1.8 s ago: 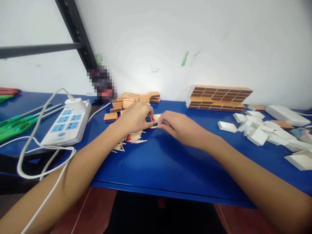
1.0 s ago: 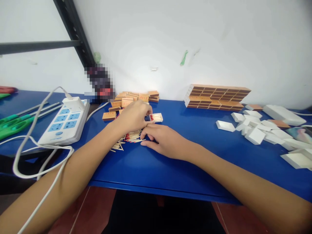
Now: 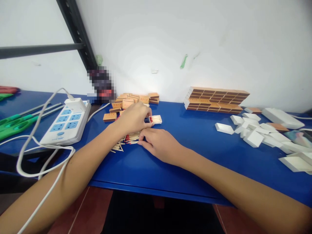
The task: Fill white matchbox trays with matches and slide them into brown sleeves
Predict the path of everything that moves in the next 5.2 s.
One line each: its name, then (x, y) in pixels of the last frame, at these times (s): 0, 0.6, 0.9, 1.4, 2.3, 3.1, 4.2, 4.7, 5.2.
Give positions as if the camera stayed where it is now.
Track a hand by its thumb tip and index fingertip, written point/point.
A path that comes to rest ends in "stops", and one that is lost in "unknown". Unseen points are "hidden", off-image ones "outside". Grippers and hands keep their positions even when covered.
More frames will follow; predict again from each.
red-tipped match: hidden hidden hidden hidden (131, 145) (158, 120) hidden hidden hidden
right hand: (141, 141)/(142, 143) (141, 144)/(144, 145) (161, 122)/(162, 124) (164, 120)/(164, 122) (136, 143)/(131, 143) (163, 120)/(163, 120) (155, 134)/(156, 136) (163, 120)/(163, 121) (148, 138)/(155, 140)

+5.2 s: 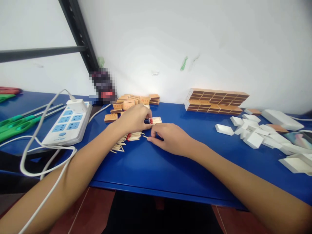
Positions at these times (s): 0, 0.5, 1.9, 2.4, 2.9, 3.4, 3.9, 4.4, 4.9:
white matchbox tray: (156, 120) (156, 120) (159, 124) (160, 125) (160, 125) (159, 123) stops
brown matchbox sleeve: (154, 97) (154, 97) (154, 97) (154, 97) (154, 97) (154, 97) (154, 97) (154, 97) (169, 95)
left hand: (150, 124)/(149, 121) (150, 123)/(149, 121) (156, 128)/(154, 124) (161, 127)/(159, 124) (160, 126)/(156, 127) (160, 126)/(158, 126) (160, 127)/(158, 126) (159, 127)/(155, 122) (158, 124)/(155, 121)
right hand: (149, 139)/(155, 140) (150, 141)/(152, 143) (164, 120)/(164, 121) (166, 122)/(162, 124) (168, 122)/(162, 124) (164, 120)/(162, 123) (164, 120)/(161, 121) (161, 99)/(156, 94) (167, 104)/(169, 96)

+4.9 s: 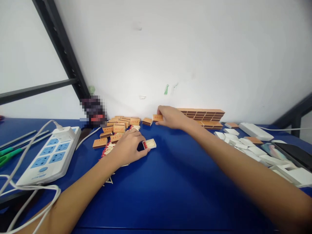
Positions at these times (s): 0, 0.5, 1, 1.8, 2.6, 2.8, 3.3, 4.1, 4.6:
white matchbox tray: (150, 144) (156, 147) (157, 145) (159, 146) (159, 149) (157, 158) hidden hidden hidden
brown matchbox sleeve: (158, 118) (170, 147) (172, 145) (173, 146) (171, 149) (168, 155) (168, 161) (172, 159) (204, 121)
left hand: (149, 148)/(146, 144) (155, 151)/(152, 146) (156, 151)/(155, 144) (158, 153)/(157, 145) (164, 160)/(162, 146) (165, 171)/(161, 150) (165, 180)/(163, 151) (160, 172)/(167, 142) (163, 149)/(159, 147)
right hand: (157, 126)/(158, 118) (169, 153)/(168, 144) (169, 153)/(169, 145) (169, 152)/(169, 143) (165, 158)/(166, 145) (164, 164)/(162, 150) (164, 172)/(159, 155) (168, 167)/(165, 149) (200, 123)/(202, 118)

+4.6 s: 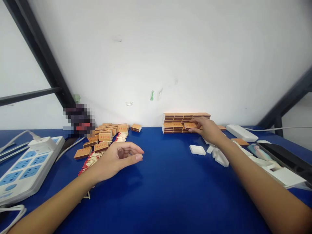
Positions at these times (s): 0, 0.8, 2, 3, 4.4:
white matchbox tray: (197, 150) (197, 150) (153, 161) (141, 170) (124, 140)
left hand: (143, 157)/(142, 155) (141, 155)/(139, 158) (139, 167)/(139, 149) (142, 175)/(142, 164) (126, 142)/(123, 139)
right hand: (188, 128)/(190, 123) (177, 130)/(178, 133) (160, 166)/(159, 158) (146, 177)/(142, 159) (122, 173)/(129, 166)

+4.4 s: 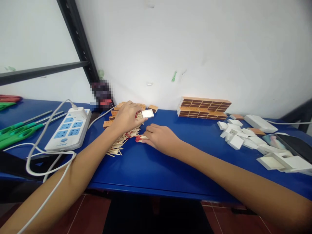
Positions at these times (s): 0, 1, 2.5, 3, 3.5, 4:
white matchbox tray: (148, 114) (169, 145) (166, 139) stops
bunch of matches: (141, 138) (165, 131) stops
red-tipped match: hidden hidden (171, 134) (168, 143) stops
left hand: (146, 117)/(143, 115) (166, 153)/(162, 145) (163, 146)/(159, 140) (163, 149)/(160, 142) (163, 149)/(158, 142) (162, 147)/(157, 141)
right hand: (143, 141)/(147, 138) (175, 135)/(176, 136) (176, 135)/(178, 138) (173, 135)/(173, 136) (174, 135)/(176, 138) (176, 135)/(177, 138)

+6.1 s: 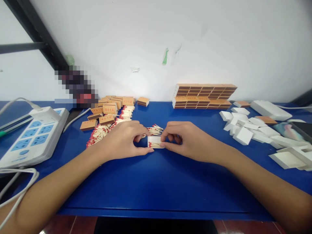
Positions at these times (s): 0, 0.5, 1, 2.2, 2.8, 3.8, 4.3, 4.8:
white matchbox tray: (156, 142) (157, 146) (157, 146) (160, 157) (158, 153) stops
left hand: (152, 149)/(150, 140) (153, 154)/(149, 144) (152, 153)/(149, 144) (155, 166)/(149, 155) (153, 161)/(149, 152) stops
right hand: (163, 142)/(164, 144) (164, 135)/(166, 137) (166, 134)/(168, 135) (153, 138)/(160, 138) (160, 137)/(161, 138) (158, 137)/(157, 138) (158, 135)/(159, 136) (157, 138)/(160, 138)

